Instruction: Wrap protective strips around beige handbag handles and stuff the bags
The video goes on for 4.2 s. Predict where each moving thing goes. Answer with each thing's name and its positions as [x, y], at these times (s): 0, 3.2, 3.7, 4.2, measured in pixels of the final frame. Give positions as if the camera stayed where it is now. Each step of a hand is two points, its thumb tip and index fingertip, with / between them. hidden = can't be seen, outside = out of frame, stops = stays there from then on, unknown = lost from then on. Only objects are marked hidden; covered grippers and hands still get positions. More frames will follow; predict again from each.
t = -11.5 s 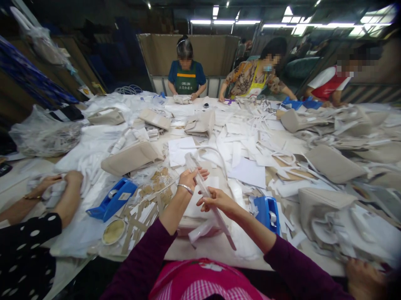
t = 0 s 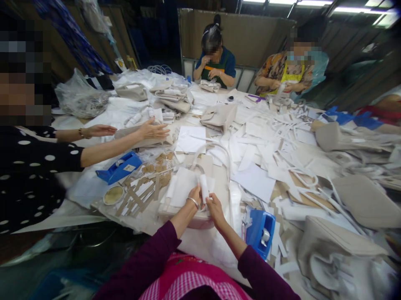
right hand: [207, 197]/[207, 200] [224, 190]/[228, 192] [210, 193]/[215, 194] [210, 195]/[213, 196]

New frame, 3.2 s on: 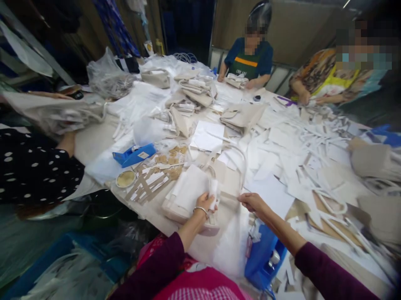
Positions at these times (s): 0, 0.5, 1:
right hand: [237, 198]/[242, 201] [222, 198]/[226, 200] [221, 199]/[224, 201]

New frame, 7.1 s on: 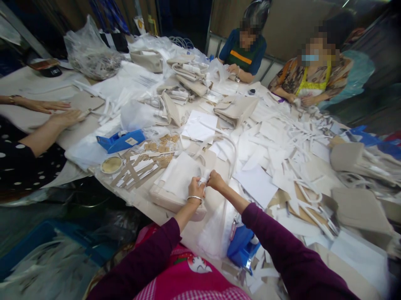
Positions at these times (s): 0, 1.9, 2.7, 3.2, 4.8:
beige handbag: [182, 183] [172, 175] stops
right hand: [207, 185]/[209, 178] [128, 198]/[125, 203] [124, 170]/[118, 180] [111, 179]/[114, 184] [37, 197]/[26, 193]

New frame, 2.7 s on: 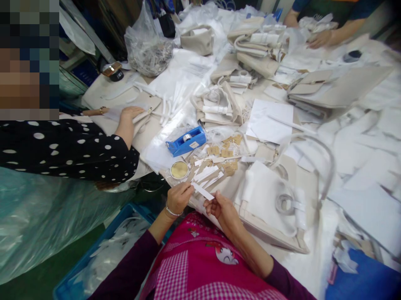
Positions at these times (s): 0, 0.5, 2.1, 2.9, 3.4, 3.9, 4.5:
beige and white protective strip: [202, 191] [197, 195] hidden [136, 207] [151, 207] [187, 181] [137, 204]
beige and white protective strip: hidden hidden hidden hidden hidden [201, 173] [129, 196]
right hand: [216, 191]/[208, 200] [203, 200]/[203, 203] [142, 210]/[133, 204] [148, 201]/[142, 203] [150, 199]/[149, 205] [212, 173]/[211, 176] [142, 195]/[145, 196]

